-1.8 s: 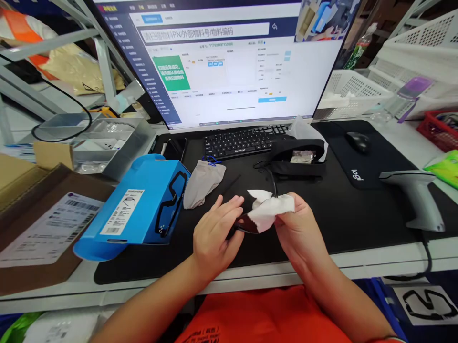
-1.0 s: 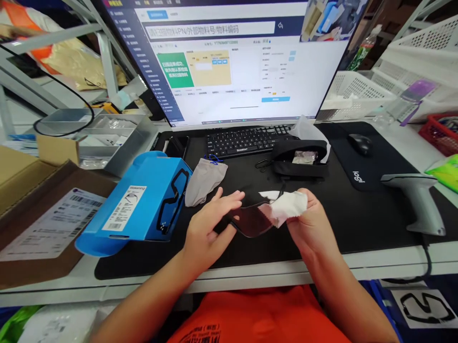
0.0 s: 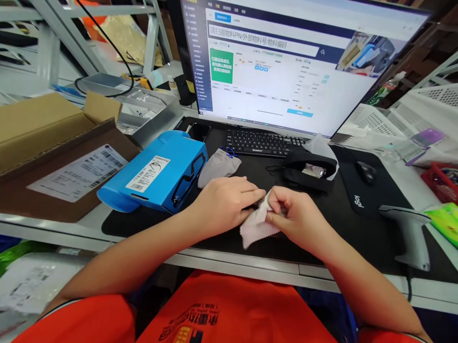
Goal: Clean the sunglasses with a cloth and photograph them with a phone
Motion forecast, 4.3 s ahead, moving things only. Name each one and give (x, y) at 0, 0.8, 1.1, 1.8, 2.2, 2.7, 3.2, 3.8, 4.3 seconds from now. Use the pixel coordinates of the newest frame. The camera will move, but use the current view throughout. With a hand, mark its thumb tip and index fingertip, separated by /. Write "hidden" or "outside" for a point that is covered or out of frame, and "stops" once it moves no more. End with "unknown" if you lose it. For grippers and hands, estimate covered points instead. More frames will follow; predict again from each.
black sunglasses with tinted lenses: (252, 208) (271, 198) (265, 205) (264, 173) (263, 171) (266, 175) (269, 187) (274, 186) (275, 180)
white cleaning cloth: (259, 223) (273, 214) (286, 223) (346, 171) (341, 185) (329, 192) (302, 204) (330, 162) (346, 161)
left hand: (258, 204)/(263, 201) (271, 198)/(276, 199) (262, 193)/(275, 190) (254, 164)/(265, 154) (250, 161)/(262, 151) (254, 164)/(265, 154) (259, 176)/(274, 169) (259, 173)/(275, 166) (260, 167)/(273, 159)
right hand: (270, 216)/(283, 217) (289, 211)/(307, 214) (297, 216)/(323, 215) (355, 174)/(377, 180) (342, 190)/(375, 192) (339, 194)/(366, 198) (311, 209)/(331, 203) (328, 164)/(352, 167) (343, 162)/(355, 153)

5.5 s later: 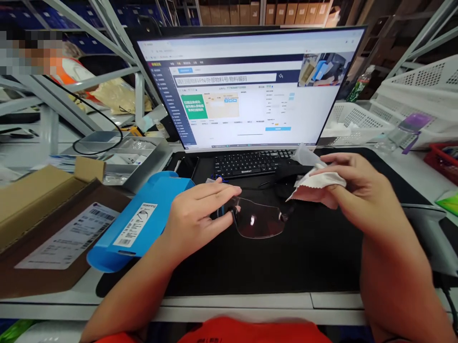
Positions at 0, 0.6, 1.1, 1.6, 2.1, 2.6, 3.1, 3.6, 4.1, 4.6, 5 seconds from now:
black sunglasses with tinted lenses: (249, 215) (237, 195) (252, 208) (256, 220) (264, 244) (263, 250) (264, 252) (266, 254) (264, 251) (262, 236) (254, 232)
white cleaning cloth: (316, 188) (307, 181) (337, 214) (364, 244) (285, 210) (268, 222) (270, 221) (283, 213) (278, 219) (297, 235) (307, 238)
left hand: (233, 205)/(243, 195) (222, 191)/(223, 180) (253, 203)/(256, 203) (258, 218)/(268, 224) (271, 240)/(281, 248) (270, 243)/(276, 256) (273, 247)/(279, 256) (276, 251)/(282, 254) (273, 249)/(280, 254) (264, 232)/(274, 240) (260, 233)/(272, 241)
right hand: (326, 181)/(313, 177) (333, 199)/(318, 173) unknown

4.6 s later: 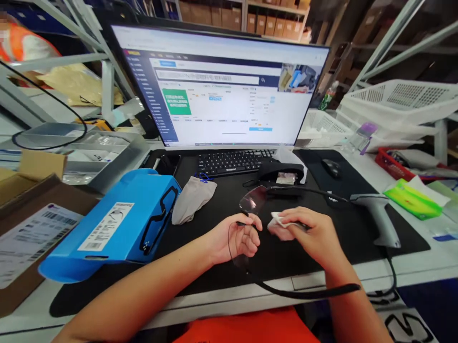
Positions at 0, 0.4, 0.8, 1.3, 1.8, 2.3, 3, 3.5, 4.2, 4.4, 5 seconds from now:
black sunglasses with tinted lenses: (248, 227) (240, 222) (243, 229) (243, 230) (248, 234) (247, 231) (246, 206) (248, 206) (247, 212) (250, 214) (255, 224)
white cleaning cloth: (279, 223) (287, 227) (272, 206) (247, 206) (255, 202) (253, 213) (311, 196) (289, 204) (262, 218) (270, 214) (269, 224)
left hand: (250, 223)/(258, 229) (246, 223)/(257, 228) (249, 227)/(261, 233) (252, 227)/(257, 242) (255, 232)/(263, 237) (253, 230)/(261, 233) (235, 203)/(242, 195) (236, 201)/(243, 196) (242, 210)/(245, 200) (242, 213)/(247, 203) (249, 221)/(253, 212)
right hand: (287, 221)/(280, 224) (292, 224)/(286, 224) (280, 215)/(271, 214) (256, 216)/(242, 216) (263, 207)/(251, 206) (260, 219)/(251, 224) (313, 190)/(312, 190) (288, 200)/(288, 199) (268, 219)/(264, 207) (274, 207)/(270, 201) (271, 222)/(267, 216)

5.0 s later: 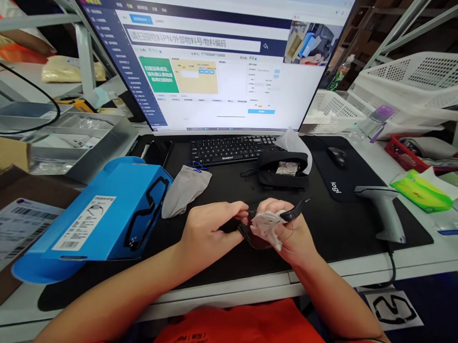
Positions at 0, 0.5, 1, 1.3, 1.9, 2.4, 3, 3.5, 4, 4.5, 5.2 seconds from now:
black sunglasses with tinted lenses: (250, 225) (250, 221) (247, 220) (250, 221) (249, 219) (244, 219) (239, 213) (238, 203) (236, 202) stops
white cleaning cloth: (267, 228) (273, 210) (265, 217) (270, 214) (268, 211) (263, 218) (255, 222) (260, 224) stops
left hand: (244, 220)/(249, 211) (241, 216)/(249, 207) (240, 215)/(249, 206) (241, 215)/(249, 206) (240, 214)/(247, 206) (237, 213)/(245, 204) (232, 207)/(238, 201) (221, 198)/(230, 190) (217, 197)/(228, 189) stops
right hand: (270, 227)/(264, 218) (266, 213)/(268, 202) (266, 215)/(262, 210) (272, 211)/(267, 204) (268, 211)/(265, 201) (263, 216)/(262, 211) (253, 219)/(248, 218) (260, 220)/(258, 228) (264, 223)/(256, 223) (264, 221)/(254, 218) (265, 223)/(252, 219)

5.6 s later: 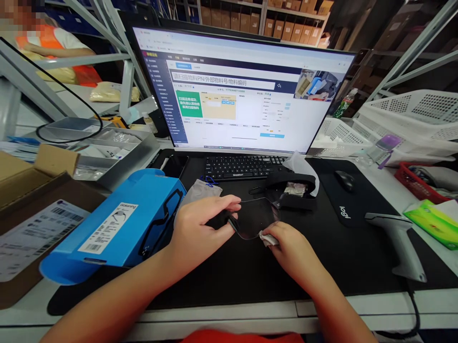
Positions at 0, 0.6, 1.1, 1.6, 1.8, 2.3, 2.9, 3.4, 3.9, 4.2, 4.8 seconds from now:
white cleaning cloth: (268, 239) (268, 237) (266, 239) (263, 242) (263, 242) (263, 243) (261, 245) (258, 245) (258, 245) (257, 246) (255, 248)
right hand: (274, 242)/(261, 237) (274, 241)/(262, 235) (269, 241)/(260, 235) (266, 246)/(258, 238) (265, 249)/(259, 239) (266, 248)/(261, 242) (267, 252)/(269, 251) (262, 255)/(261, 247) (257, 256)/(260, 248) (258, 257)/(260, 249) (260, 264)/(259, 254)

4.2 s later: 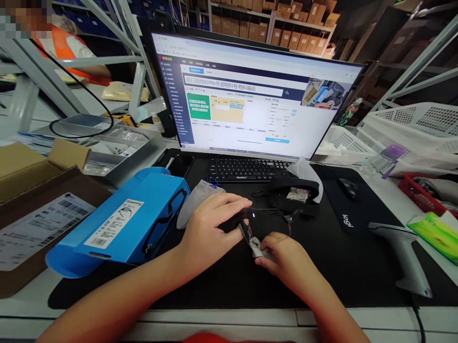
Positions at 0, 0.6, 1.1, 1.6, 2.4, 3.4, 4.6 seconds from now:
black sunglasses with tinted lenses: (253, 222) (254, 222) (253, 218) (250, 206) (230, 224) (226, 226) (256, 234)
white cleaning cloth: (258, 250) (256, 252) (257, 253) (260, 261) (263, 264) (260, 260) (272, 231)
left hand: (244, 214)/(253, 206) (243, 214)/(251, 205) (241, 211)/(249, 201) (243, 210)/(245, 194) (235, 218)/(249, 228) (234, 220)/(246, 234) (261, 241)/(262, 238)
right hand: (259, 261)/(261, 253) (261, 268)/(261, 259) (259, 275)/(263, 263) (255, 266)/(262, 260) (256, 255)/(258, 253) (258, 259)/(257, 255) (290, 235)/(286, 234)

